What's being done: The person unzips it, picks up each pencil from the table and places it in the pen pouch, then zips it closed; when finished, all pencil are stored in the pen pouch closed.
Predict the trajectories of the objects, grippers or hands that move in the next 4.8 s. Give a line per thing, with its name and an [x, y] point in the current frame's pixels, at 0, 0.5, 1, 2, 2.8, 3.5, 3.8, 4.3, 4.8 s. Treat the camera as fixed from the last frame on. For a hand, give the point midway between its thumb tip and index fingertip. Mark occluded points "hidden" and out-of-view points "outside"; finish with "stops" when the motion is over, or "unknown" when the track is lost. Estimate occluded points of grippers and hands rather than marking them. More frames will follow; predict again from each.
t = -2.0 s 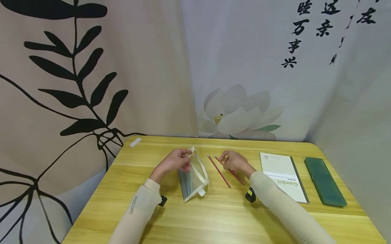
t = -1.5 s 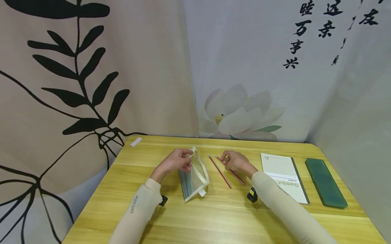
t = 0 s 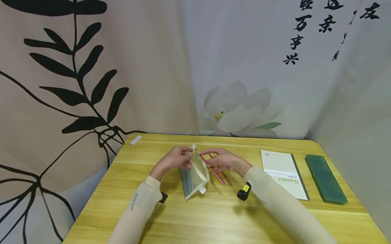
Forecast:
red pencil: [211, 169] [202, 168] [200, 166] hidden hidden hidden hidden hidden hidden
right hand: [200, 159] [193, 156] [192, 156] [212, 155] [214, 164] [214, 165] [214, 164] stops

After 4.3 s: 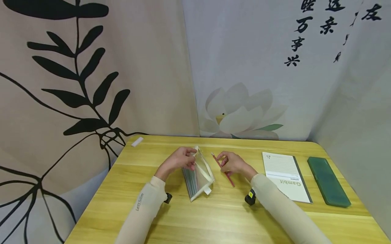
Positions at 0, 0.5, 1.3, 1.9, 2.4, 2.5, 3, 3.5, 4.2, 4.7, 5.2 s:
red pencil: [223, 170] [223, 169] [216, 160] [208, 156] [203, 159] [202, 159] [200, 160] [200, 160] [197, 163] hidden hidden
right hand: [216, 165] [215, 163] [212, 150] [206, 146] [200, 156] [199, 156] [198, 157] [198, 156] [196, 159] [200, 159] [206, 154]

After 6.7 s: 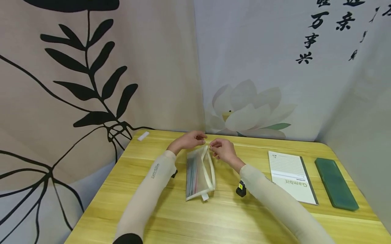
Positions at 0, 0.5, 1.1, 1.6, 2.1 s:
translucent mesh zipper pen pouch: [200, 174] [202, 173] [204, 169] [203, 159] [219, 158]
left hand: [202, 140] [205, 147] [200, 142] [186, 138] [184, 140]
right hand: [206, 147] [209, 146] [211, 153] [225, 160] [240, 147]

